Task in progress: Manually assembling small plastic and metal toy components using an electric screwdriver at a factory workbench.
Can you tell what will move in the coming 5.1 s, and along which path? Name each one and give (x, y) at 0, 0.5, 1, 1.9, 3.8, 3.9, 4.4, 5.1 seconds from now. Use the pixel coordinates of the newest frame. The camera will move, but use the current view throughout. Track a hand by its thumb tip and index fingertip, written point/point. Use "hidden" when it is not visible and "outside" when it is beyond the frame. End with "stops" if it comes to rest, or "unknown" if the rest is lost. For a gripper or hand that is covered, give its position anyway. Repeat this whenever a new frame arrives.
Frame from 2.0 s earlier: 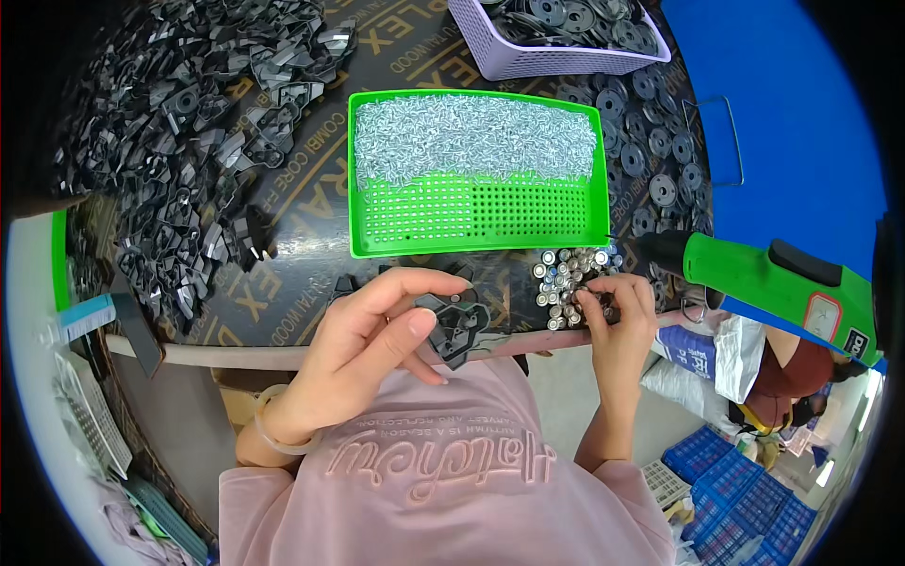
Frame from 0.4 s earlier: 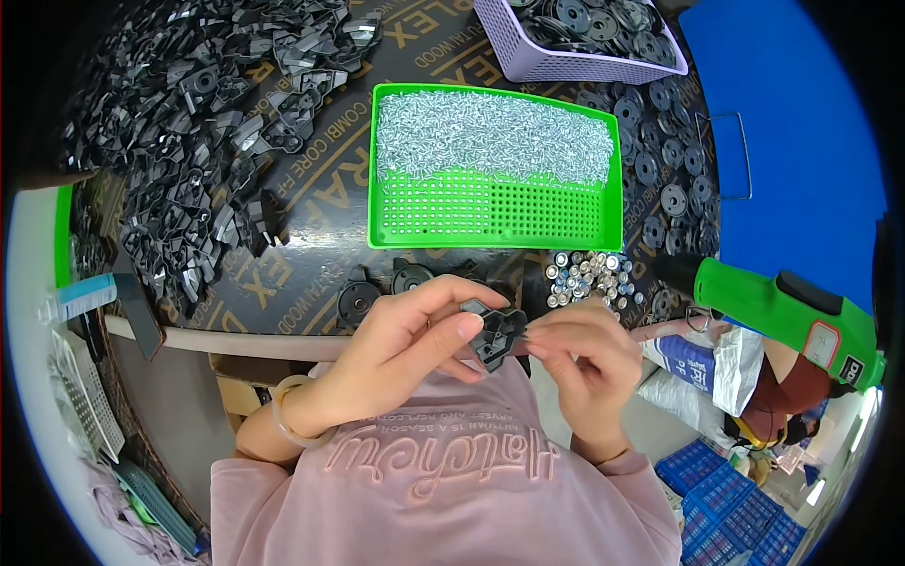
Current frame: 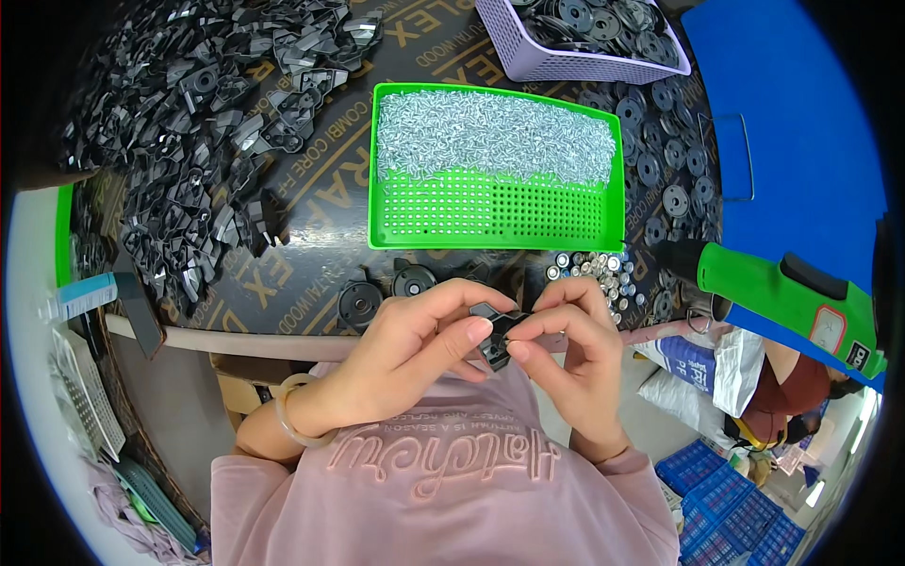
black plastic housing: (496, 334) (504, 334) (507, 343) (381, 274) (439, 309) (442, 304) (500, 320) (518, 339)
small silver metal bushing: hidden hidden hidden (380, 268) (440, 304) (444, 301) (483, 320) (530, 342)
left hand: (478, 321)/(503, 303) (488, 317)/(510, 303) (495, 320)/(515, 303) (341, 248)/(377, 230) (404, 263)/(437, 253) (405, 262)/(442, 253) (479, 291)/(508, 281) (500, 309)/(522, 294)
right hand: (511, 348)/(518, 330) (507, 342)/(526, 325) (511, 331)/(531, 319) (545, 257)/(540, 239) (649, 198)/(653, 200) (681, 246)/(678, 247) (530, 329)/(544, 316) (542, 316)/(552, 315)

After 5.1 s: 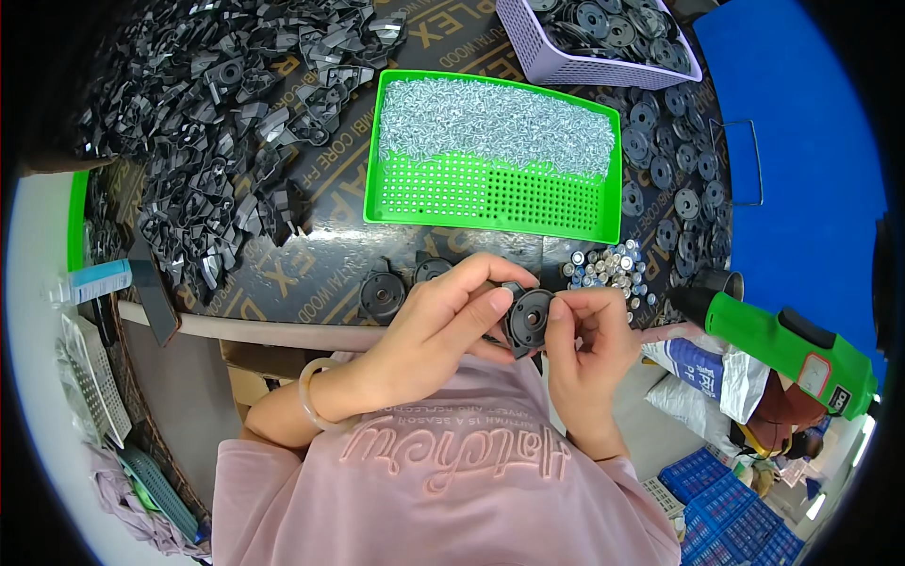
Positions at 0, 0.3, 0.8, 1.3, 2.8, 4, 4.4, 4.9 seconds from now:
black plastic housing: (520, 317) (521, 311) (584, 313) (524, 276) (521, 277) (521, 277) hidden hidden
small silver metal bushing: (532, 320) (530, 308) (529, 292) (527, 280) (527, 285) hidden hidden hidden
black plastic disc: (532, 318) (532, 314) (592, 306) (526, 283) (524, 285) (524, 285) hidden hidden
black plastic housing: hidden hidden hidden hidden (396, 273) (494, 321) (497, 318) (504, 306)
small silver metal bushing: hidden hidden hidden hidden hidden (499, 321) (507, 315) (517, 307)
left hand: (506, 295)/(528, 283) (514, 305)/(529, 275) (412, 269)/(416, 218) (296, 208)/(289, 168) (419, 319)/(417, 224) (501, 350)/(519, 285) (491, 338)/(520, 276) (495, 338)/(515, 264)
right hand: (547, 306)/(557, 304) (545, 304)/(558, 302) (604, 302)/(609, 294) (536, 285)/(550, 274) (602, 309)/(609, 303) (517, 352)/(515, 331) (506, 324)/(515, 315) (525, 316)/(534, 304)

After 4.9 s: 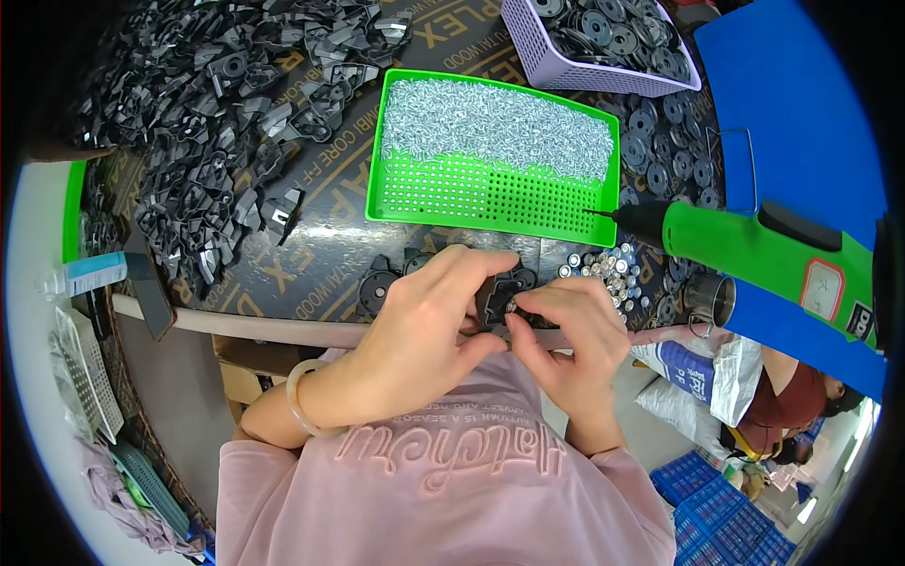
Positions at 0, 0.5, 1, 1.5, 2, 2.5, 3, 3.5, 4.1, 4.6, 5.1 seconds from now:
green perforated tray of screws: (493, 158) (493, 158) (493, 158) (493, 158) (493, 158) (493, 158) (493, 158) (493, 158) (493, 158) (497, 155) (524, 163)
black plastic housing: (499, 304) (508, 311) (520, 303) (493, 291) (479, 267) (489, 273) (492, 287) (521, 300) (515, 298) (414, 265) (368, 244)
small silver metal bushing: (512, 306) (513, 314) (520, 304) (493, 291) (479, 267) (489, 273) hidden hidden (522, 300) (418, 268) (369, 240)
black plastic disc: hidden hidden hidden hidden hidden (599, 357) (509, 290) (545, 301) (522, 300) (421, 268) (371, 240)
left hand: (490, 336)/(511, 263) (503, 358)/(520, 271) (509, 349)/(520, 259) (486, 343)/(488, 242) (475, 323)/(468, 215) (473, 322)/(484, 222) (480, 333)/(488, 235) (507, 343)/(520, 250) (517, 333)/(515, 256) (407, 262)/(415, 225) (360, 233)/(378, 210)
right hand: (519, 315)/(529, 302) (521, 328)/(525, 310) (603, 340)/(613, 321) (622, 218)/(636, 192) (650, 215)/(654, 194) (603, 368)/(600, 320) (524, 289)/(519, 266) (559, 291)/(551, 265) (538, 290)/(538, 261) (544, 246)/(552, 230) (576, 250)/(579, 240)

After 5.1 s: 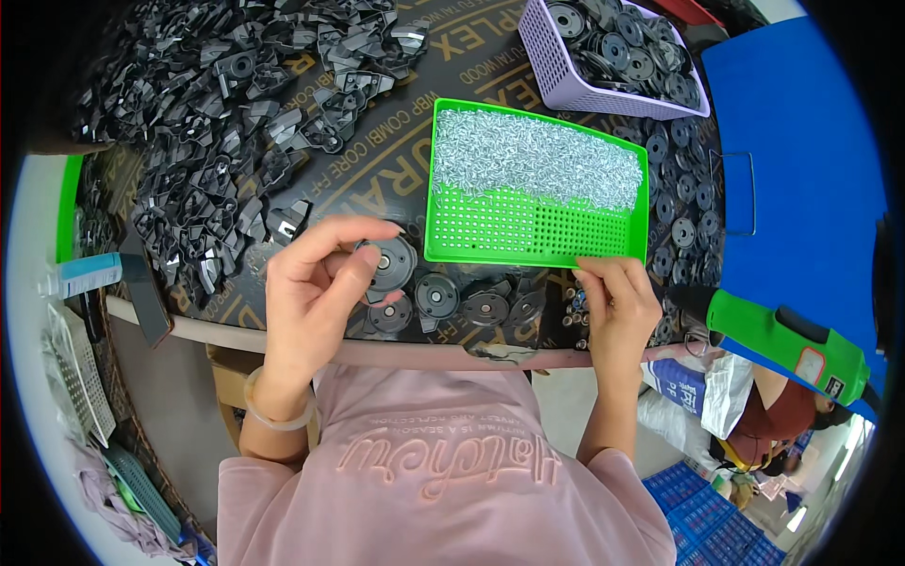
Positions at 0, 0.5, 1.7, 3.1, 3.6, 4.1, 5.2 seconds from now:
green electric screwdriver: (781, 341) (781, 341) (708, 245) (711, 377) (702, 392) (740, 291) (714, 350)
black plastic housing: (382, 266) (418, 261) (476, 285) (509, 291) (493, 298) (484, 280) (503, 296)
small silver metal bushing: (383, 262) (420, 258) (478, 282) hidden hidden (489, 283) (506, 298)
black plastic disc: (385, 262) (420, 258) (478, 282) (512, 289) (496, 296) (489, 283) (506, 298)
left hand: (373, 254)/(394, 232) (420, 278)/(427, 220) (480, 316)/(493, 248) (505, 311)/(517, 250) (494, 325)/(507, 259) (489, 317)/(490, 250) (503, 327)/(511, 266)
right hand: (583, 274)/(586, 265) (593, 421)/(609, 387) (653, 185)/(691, 157) (706, 361)/(734, 312) (673, 376)/(711, 337) (698, 255)/(742, 219) (699, 350)/(748, 282)

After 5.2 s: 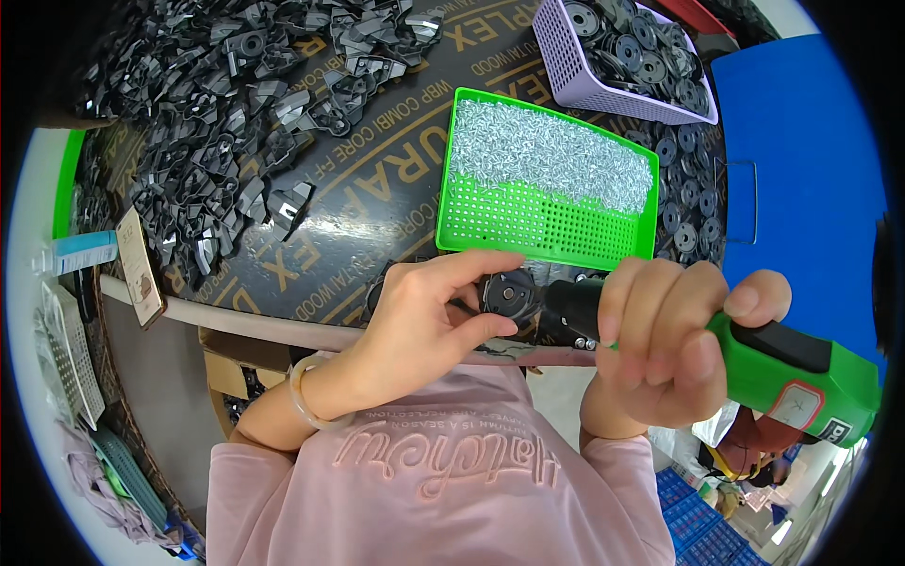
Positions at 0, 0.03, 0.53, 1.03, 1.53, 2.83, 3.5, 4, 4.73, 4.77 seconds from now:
green electric screwdriver: (724, 354) (722, 353) (716, 375) (735, 291) (706, 255) (686, 429) (732, 304) (702, 268) (736, 341) (735, 356)
black plastic housing: (505, 293) (504, 292) (507, 300) (493, 280) (489, 276) (454, 317) hidden hidden hidden hidden
small silver metal bushing: (508, 294) (506, 294) (510, 300) (496, 279) (491, 275) (454, 314) hidden hidden hidden hidden
black plastic disc: (508, 294) (506, 294) (510, 300) (496, 279) (491, 275) (454, 314) hidden hidden hidden hidden
black plastic housing with round disc cap: (379, 296) (379, 296) (379, 296) (379, 296) (379, 296) (379, 296) (379, 296) (385, 295) (466, 290) (472, 292)
left hand: (503, 324)/(514, 262) (503, 323)/(514, 262) (499, 328)/(517, 267) (486, 314)/(502, 240) (486, 311)/(499, 238) (429, 348)/(455, 281) (370, 324)/(340, 270) (387, 304)/(371, 270) (467, 327)/(480, 256) (469, 326)/(484, 256)
right hand: (708, 354)/(759, 287) (701, 357)/(755, 291) (675, 367)/(725, 326) (707, 249)/(745, 218) (653, 200)/(693, 182) (636, 479)/(707, 388) (706, 265)/(745, 226) (651, 216)/(692, 198) (727, 325)/(768, 272) (731, 355)/(775, 295)

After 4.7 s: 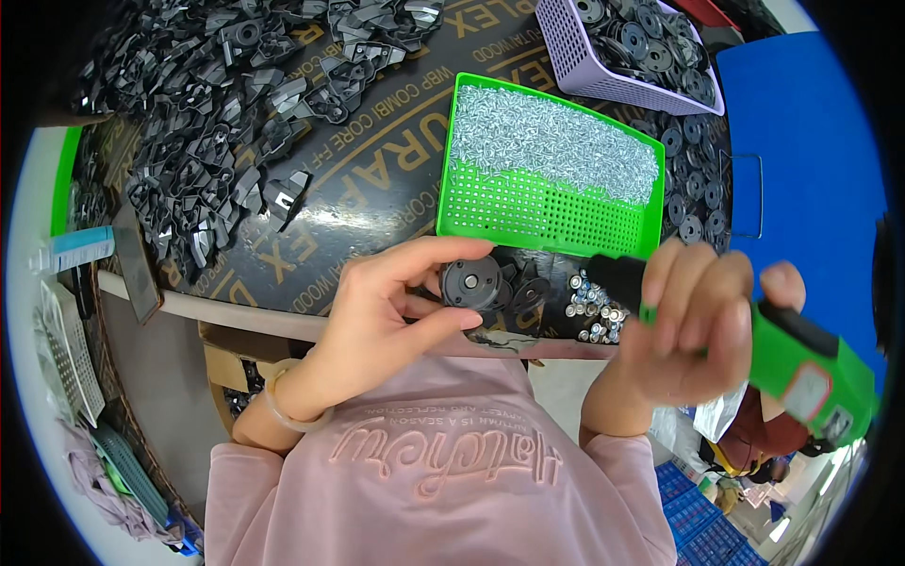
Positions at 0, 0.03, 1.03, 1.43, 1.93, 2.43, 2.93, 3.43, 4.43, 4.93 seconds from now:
green electric screwdriver: (749, 340) (749, 355) (733, 400) (721, 272) (728, 284) (735, 380) (730, 386) (727, 386) (754, 381) (717, 279)
black plastic housing with round disc cap: (471, 282) (476, 283) (491, 291) (493, 284) (496, 281) (508, 291) (510, 294) (514, 292) (511, 285) (496, 270)
left hand: (471, 320)/(484, 247) (473, 318)/(489, 247) (484, 328)/(503, 263) (493, 322)/(501, 247) (487, 320)/(499, 246) (489, 329)/(513, 259) (492, 327)/(518, 260) (498, 328)/(518, 256) (497, 321)/(520, 246) (484, 307)/(501, 230)
right hand: (741, 323)/(782, 269) (746, 354)/(790, 293) (720, 419)/(779, 353) (664, 215)/(704, 196) (683, 226)/(724, 211) (719, 409)/(774, 347) (710, 411)/(763, 350) (708, 405)/(764, 348) (743, 402)/(795, 342) (661, 226)/(703, 207)

